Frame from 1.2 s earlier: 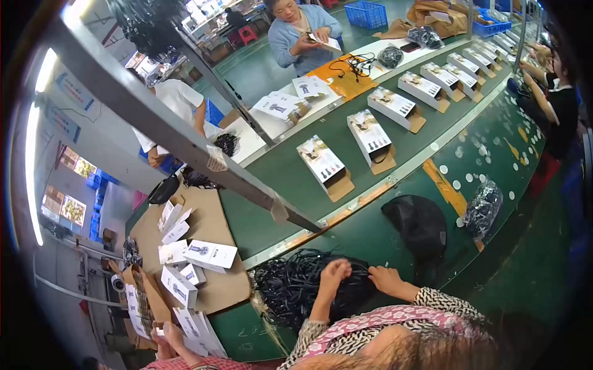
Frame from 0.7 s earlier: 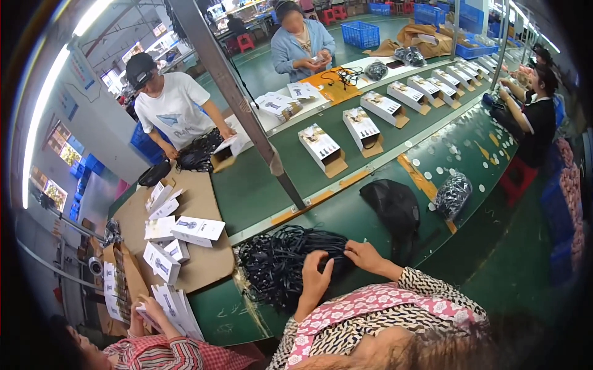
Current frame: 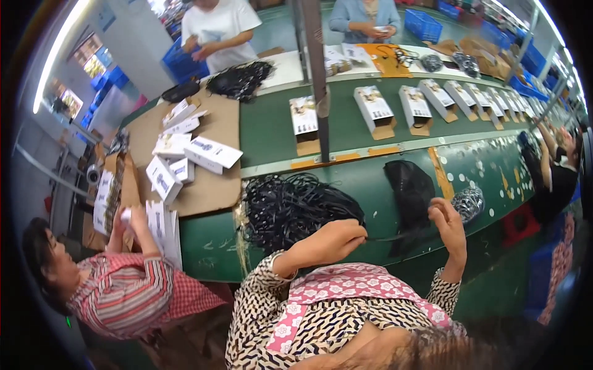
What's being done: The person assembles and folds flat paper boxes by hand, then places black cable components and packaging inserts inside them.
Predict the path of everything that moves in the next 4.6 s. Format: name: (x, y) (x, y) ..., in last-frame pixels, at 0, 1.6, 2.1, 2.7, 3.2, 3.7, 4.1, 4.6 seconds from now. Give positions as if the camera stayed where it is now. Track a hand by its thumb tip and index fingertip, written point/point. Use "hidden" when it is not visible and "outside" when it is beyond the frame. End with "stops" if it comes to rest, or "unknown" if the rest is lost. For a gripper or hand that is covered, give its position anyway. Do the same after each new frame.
white fan box: (213, 154) (279, 179) (338, 219) (270, 161) (387, 111) stops
black lanyard: (398, 236) (357, 202) (323, 211) hidden hidden hidden hidden hidden
black lanyard: hidden hidden hidden hidden (353, 225) (363, 207) (395, 197) (375, 237)
left hand: (359, 241)/(363, 237) (240, 169)/(246, 158) (314, 198)/(332, 199) (249, 186)/(249, 173) (294, 153)/(285, 148) (304, 209)/(302, 198) (365, 207)/(371, 203) (372, 232)/(375, 226)
right hand: (432, 211)/(433, 202) (363, 185)/(357, 204) (319, 213)/(316, 204) (357, 224)/(363, 213) (356, 229)/(362, 228) (367, 208)/(369, 210) (447, 186)/(444, 183) (392, 233)/(397, 190)

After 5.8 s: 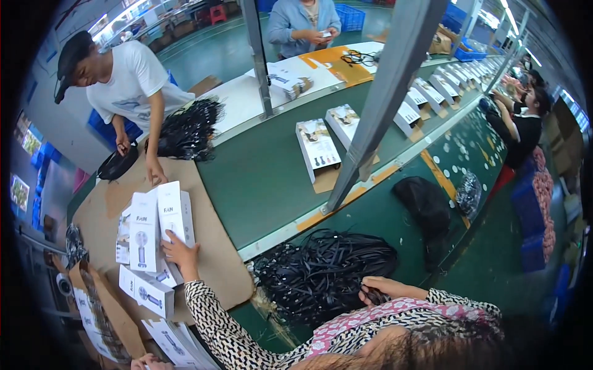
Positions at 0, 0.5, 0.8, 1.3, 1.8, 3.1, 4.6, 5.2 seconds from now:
white fan box: (174, 216) (316, 268) (387, 279) (396, 289) (406, 207) (385, 114) stops
black lanyard: (375, 295) (412, 259) (430, 243) hidden hidden hidden hidden hidden
black lanyard: hidden hidden hidden hidden hidden (427, 259) (336, 259) (350, 256)
left hand: (197, 247)/(166, 231) (290, 299)/(288, 275) (365, 311)/(365, 280) (369, 312)/(373, 282) (343, 280)/(336, 273) (423, 262)/(418, 247) (346, 271)/(345, 268) (215, 207)/(180, 207)
right hand: (364, 280)/(368, 290) (411, 242)/(409, 254) (430, 226)/(427, 225) (440, 246)/(434, 234) (455, 197)/(447, 193) (443, 241)/(439, 242) (333, 250)/(330, 262) (335, 246)/(341, 253)

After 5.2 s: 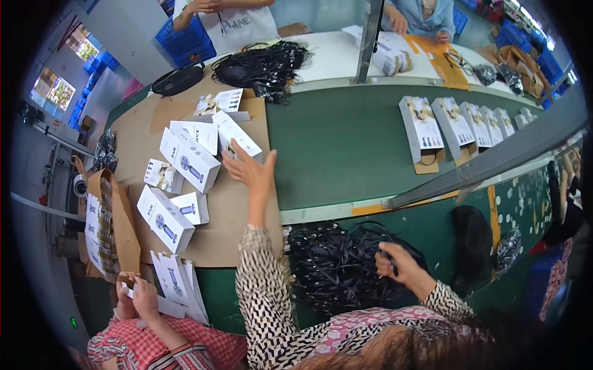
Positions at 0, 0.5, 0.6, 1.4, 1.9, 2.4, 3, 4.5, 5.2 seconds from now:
white fan box: (237, 136) (289, 189) (329, 239) (423, 310) (445, 320) (462, 150) (518, 146) stops
white fan box: hidden hidden hidden hidden hidden hidden hidden (175, 225) (186, 162)
black lanyard: (390, 263) (425, 294) (453, 280) (462, 348) hidden hidden hidden hidden hidden
black lanyard: hidden hidden hidden hidden hidden hidden (426, 272) (392, 303) (394, 302)
left hand: (271, 157)/(231, 146) (282, 232)/(263, 214) (309, 272)/(290, 251) (396, 314)/(395, 290) (387, 305)/(395, 287) (377, 302)/(376, 294) (399, 304)/(396, 293) (379, 303)/(383, 299) (196, 183)/(183, 162)
right hand: (380, 245)/(383, 255) (425, 273)/(421, 284) (456, 255)/(451, 269) (469, 355)/(463, 347) (468, 311)/(462, 302) (473, 183)/(475, 170) (428, 275)/(427, 273) (400, 294)/(392, 301) (388, 291)/(385, 304)

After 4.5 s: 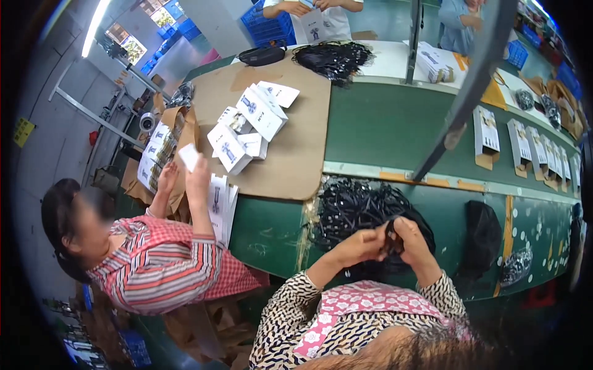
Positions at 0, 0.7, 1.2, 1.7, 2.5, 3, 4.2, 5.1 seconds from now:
white fan box: (260, 114) (267, 103) (421, 243) (476, 277) (493, 198) (501, 144) stops
black lanyard: (392, 237) (396, 262) (464, 230) hidden hidden hidden hidden hidden
black lanyard: hidden hidden hidden hidden hidden hidden (441, 253) (454, 255)
left hand: (382, 237)/(386, 238) (267, 127)/(261, 109) (358, 202)/(370, 201) (425, 229)/(431, 230) (446, 244)/(445, 220) (400, 255)/(395, 240) (449, 265)/(456, 229) (452, 255)/(456, 251)
right hand: (399, 221)/(392, 231) (394, 249)/(387, 260) (471, 222)/(462, 232) (441, 249)/(439, 242) (478, 233)/(481, 223) (455, 194)/(457, 190) (450, 254)/(449, 247) (438, 270)/(442, 243)

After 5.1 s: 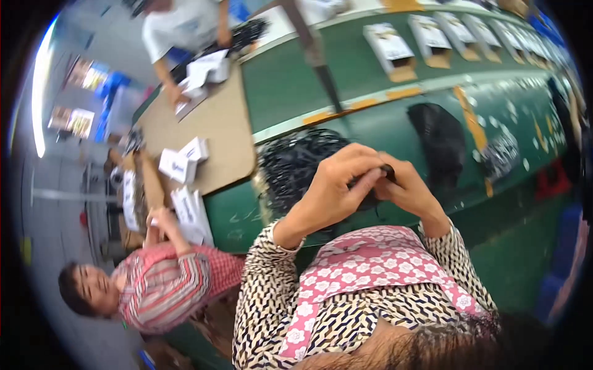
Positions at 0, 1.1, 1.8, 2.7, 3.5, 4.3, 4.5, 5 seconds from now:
white fan box: (176, 166) (184, 160) (372, 171) (447, 91) (436, 25) stops
black lanyard: (382, 173) (357, 196) (431, 106) hidden hidden hidden hidden hidden
black lanyard: hidden hidden hidden hidden (388, 177) (358, 191) (357, 184) (387, 194)
left hand: (374, 175)/(378, 168) (204, 162)/(193, 177) (319, 184)/(350, 178) (340, 183)/(350, 184) (353, 191)/(354, 179) (343, 181)/(356, 174) (325, 186)/(334, 179) (318, 170)/(326, 106)
right hand: (370, 197)/(365, 165) (348, 181)/(350, 195) (446, 77)/(433, 87) (484, 112)/(477, 108) (391, 178)/(395, 178) (351, 197)/(339, 172) (386, 189)/(375, 192) (431, 174)/(425, 138)

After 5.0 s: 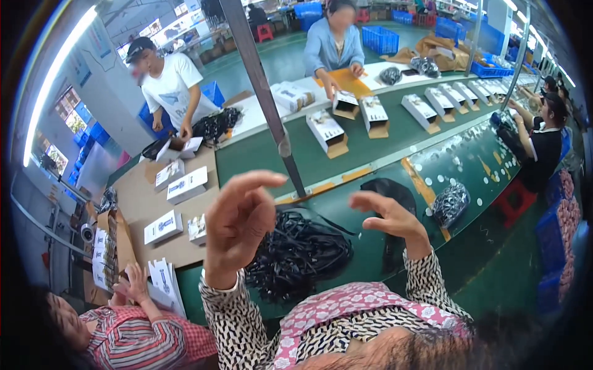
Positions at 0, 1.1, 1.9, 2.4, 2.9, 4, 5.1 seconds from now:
white fan box: (197, 228) (197, 228) (205, 220) (282, 226) (325, 220) (349, 123) (349, 123)
black lanyard: (310, 215) (309, 253) (326, 255) (340, 207) hidden hidden hidden
left hand: (276, 207)/(278, 176) (311, 261)/(315, 263) (236, 235)/(226, 236) (276, 250)/(271, 249) (315, 244)/(311, 241) (323, 274)/(314, 257) (328, 225)/(332, 220)
right hand: (360, 223)/(352, 201) (306, 227)/(304, 228) (318, 243)/(315, 246) (336, 187)/(326, 202) (348, 221)/(349, 203) (340, 242)/(346, 241) (360, 212)/(358, 211)

